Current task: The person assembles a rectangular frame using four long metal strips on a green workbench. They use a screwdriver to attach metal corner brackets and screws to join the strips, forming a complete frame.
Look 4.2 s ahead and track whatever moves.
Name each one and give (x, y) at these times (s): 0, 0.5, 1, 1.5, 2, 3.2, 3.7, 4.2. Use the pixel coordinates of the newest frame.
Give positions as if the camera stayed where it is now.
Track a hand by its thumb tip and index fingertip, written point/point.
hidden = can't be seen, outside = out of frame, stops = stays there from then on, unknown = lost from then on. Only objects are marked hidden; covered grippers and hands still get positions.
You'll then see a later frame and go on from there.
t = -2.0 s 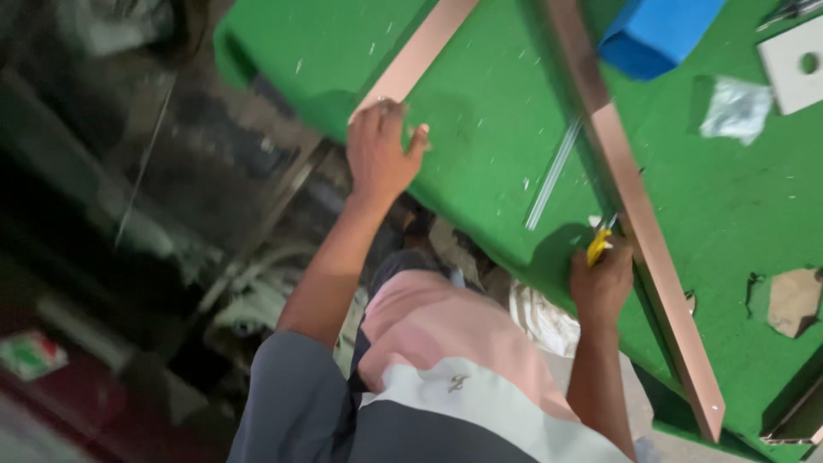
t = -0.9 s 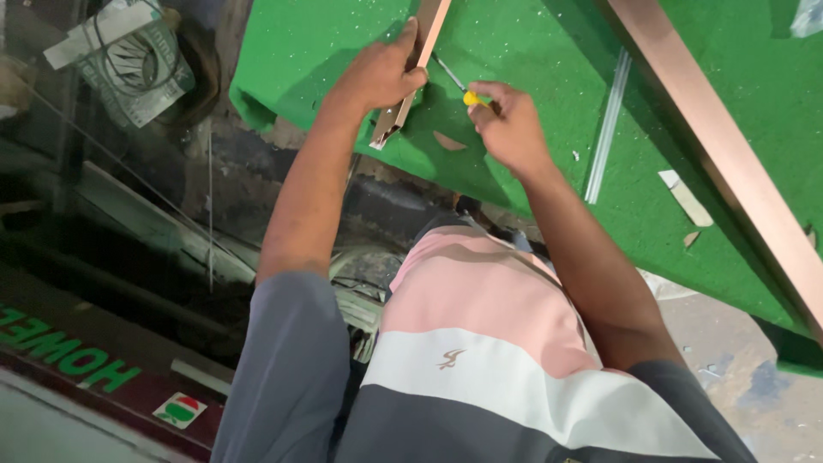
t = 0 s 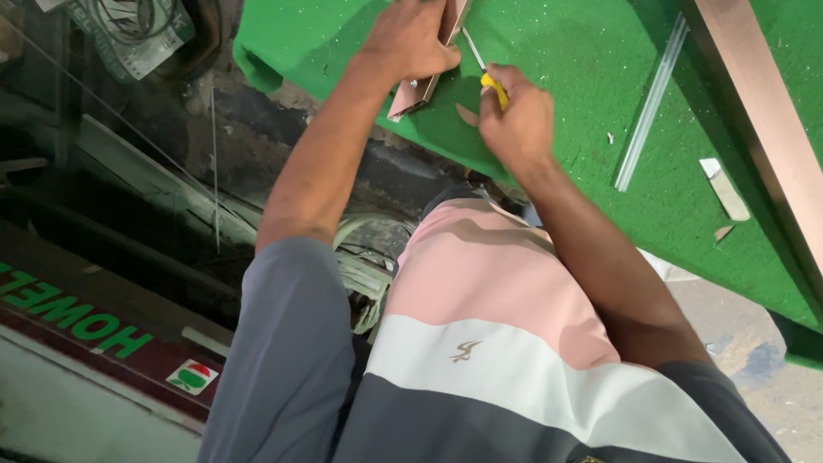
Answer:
long copper-coloured metal strip: (444, 36) (448, 32) (434, 65) (422, 93) outside outside outside outside
shorter copper-coloured metal strip: (765, 96) (765, 96) (765, 96) (765, 96) (765, 96) (769, 15) (716, 205) (634, 221)
yellow-handled screwdriver: (485, 73) (475, 84) (466, 87) (467, 85) (596, 76) stops
left hand: (451, 52)/(441, 2) (447, 60)/(438, 38) unknown
right hand: (490, 89)/(493, 66) (477, 103)/(482, 78) (465, 105)/(471, 82) (463, 98)/(470, 74) (595, 131)/(622, 102) (743, 155)/outside (707, 232)/(759, 207) (623, 248)/(659, 213)

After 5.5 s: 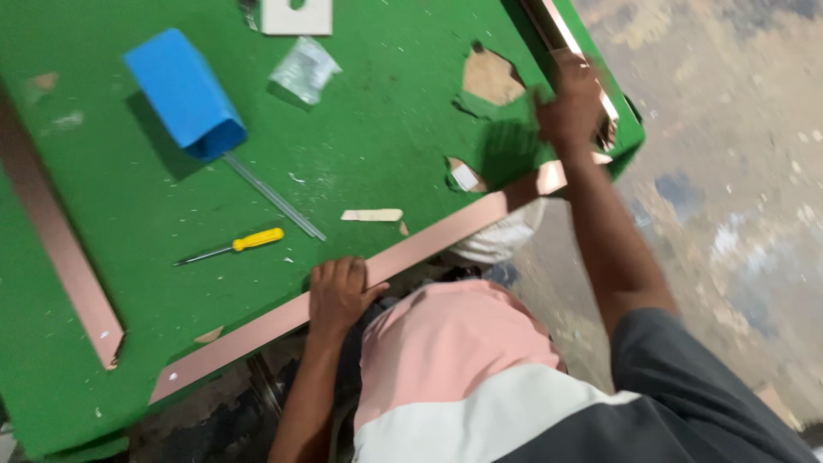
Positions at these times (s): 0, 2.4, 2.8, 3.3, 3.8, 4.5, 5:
long copper-coloured metal strip: (39, 199) (39, 199) outside outside outside outside outside
shorter copper-coloured metal strip: (392, 261) (423, 215) (423, 215) (423, 215) (423, 215) (424, 218) (411, 225)
long copper-coloured metal strip: (553, 28) (551, 51) outside outside outside outside outside
left hand: (387, 286)/(359, 259) (282, 221)/(248, 214) (122, 252)/(87, 275) (138, 287)/(107, 305) (166, 254)/(134, 275) (398, 261)/(355, 240) (408, 247)/(361, 234)
right hand: (526, 99)/(546, 62) (580, 85)/(582, 75) (584, 78)/(586, 72) (576, 89)/(571, 86) (579, 107)/(579, 92) (584, 94)/(581, 82) (595, 95)/(592, 86)

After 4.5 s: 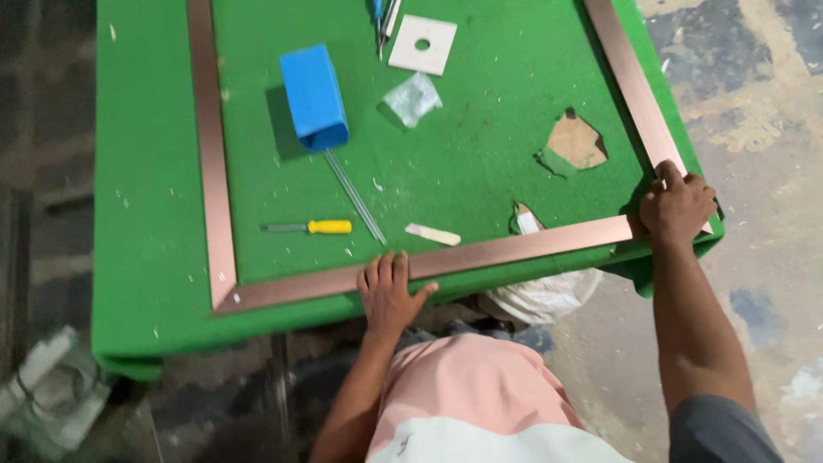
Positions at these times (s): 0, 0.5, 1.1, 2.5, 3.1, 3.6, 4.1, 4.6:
shorter copper-coloured metal strip: (469, 256) (455, 258) (458, 260) (476, 237) stops
long copper-coloured metal strip: (622, 64) (632, 77) outside stops
small clear plastic bag: (413, 99) (413, 99) (413, 99) (557, 213) (551, 187) (558, 193) (537, 227) (541, 213)
left hand: (435, 286)/(402, 255) (447, 276)/(409, 252) (444, 280)/(413, 259) (552, 208)/(540, 197) (545, 170)/(543, 181) (577, 172)/(561, 162) (560, 176)/(530, 201) (550, 157)/(528, 181)
right hand: (657, 181)/(656, 170) (669, 185)/(667, 176) (516, 176)/(520, 154) (577, 203)/(570, 207) (557, 205)/(550, 205) (569, 202)/(577, 201) (553, 208)/(557, 206) (552, 206)/(558, 205)

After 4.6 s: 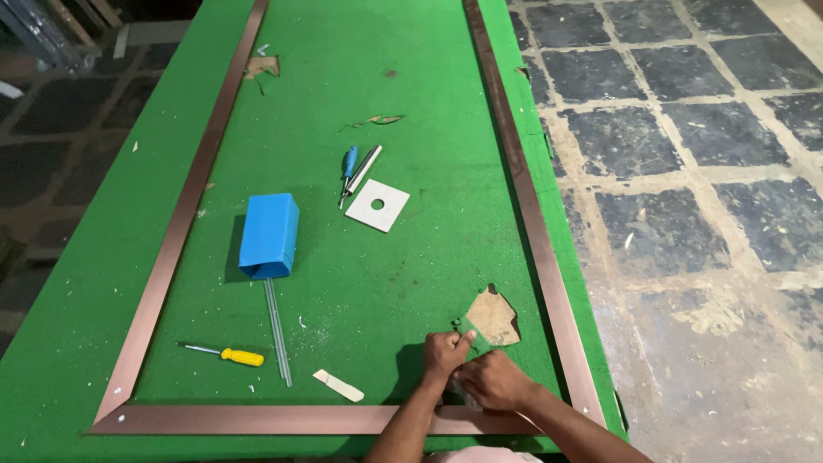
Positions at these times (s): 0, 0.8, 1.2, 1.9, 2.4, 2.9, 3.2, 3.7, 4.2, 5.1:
small clear plastic bag: (460, 383) (444, 362) (410, 328) (389, 325) (395, 321) (395, 310) (393, 318) (483, 345) hidden hidden
torn scrap of clear plastic: hidden hidden (489, 393) (635, 390) (670, 415) (656, 415) (628, 405) hidden hidden hidden
left hand: (474, 328)/(452, 347) (409, 297)/(413, 316) (381, 293)/(380, 311) (390, 350)/(390, 346) (379, 312)/(378, 309) (377, 287)/(376, 283) (397, 286)/(377, 305) (469, 348)/(483, 353) (494, 397)/(495, 387) (445, 430)/(438, 420)
right hand: (459, 385)/(465, 385) (461, 411)/(482, 417) (514, 408)/(514, 413) (678, 404)/(663, 434) (708, 426)/(686, 448) (687, 418)/(666, 434) (651, 394)/(635, 407) (483, 347)/(480, 335) (598, 330)/(584, 333) (427, 335)/(430, 321)

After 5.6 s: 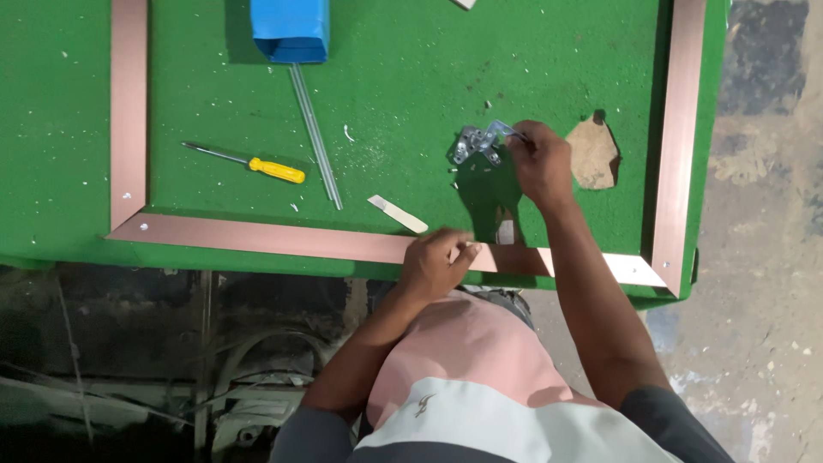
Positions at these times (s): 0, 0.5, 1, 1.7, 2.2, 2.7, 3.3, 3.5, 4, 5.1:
long copper-coloured metal strip: (679, 122) (679, 122) (673, 191) (686, 34) stops
blue-handled screwdriver: hidden hidden hidden hidden hidden hidden hidden hidden outside (619, 207)
L-shaped metal corner bracket: (503, 131) (576, 254) (589, 265) (583, 219) (574, 206) stops
left hand: (479, 245)/(471, 233) (560, 260)/(554, 252) (577, 268)/(569, 266) (574, 221)/(567, 200) (509, 231)/(501, 218) (396, 177)/(376, 166) (401, 143)/(386, 133) (425, 37)/(415, 25) outside (338, 24)/(345, 43)
right hand: (512, 143)/(516, 135) (614, 249)/(622, 239) (642, 244)/(671, 229) (618, 275)/(619, 262) (615, 261)/(612, 250) (594, 234)/(587, 233) (542, 250)/(540, 247) (577, 252)/(581, 246) (577, 321)/(580, 320) (661, 195)/(681, 181)

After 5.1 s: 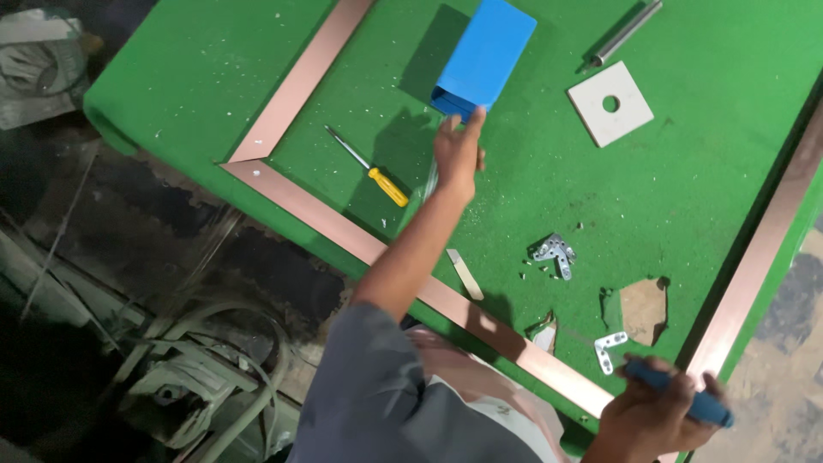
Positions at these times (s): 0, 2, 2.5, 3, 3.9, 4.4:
shorter copper-coloured metal strip: (431, 292) (431, 292) (489, 332) (627, 353) (627, 353) (578, 346)
long copper-coloured metal strip: (765, 244) (765, 244) (765, 244) (719, 420) (691, 412) (677, 409)
blue-handled screwdriver: (649, 376) outside outside outside outside outside
left hand: (488, 111)/(480, 124) (374, 334)/(359, 322) (544, 403)/(553, 366) (678, 399)/(711, 368) unknown
right hand: (685, 383)/(705, 380) outside outside outside outside outside

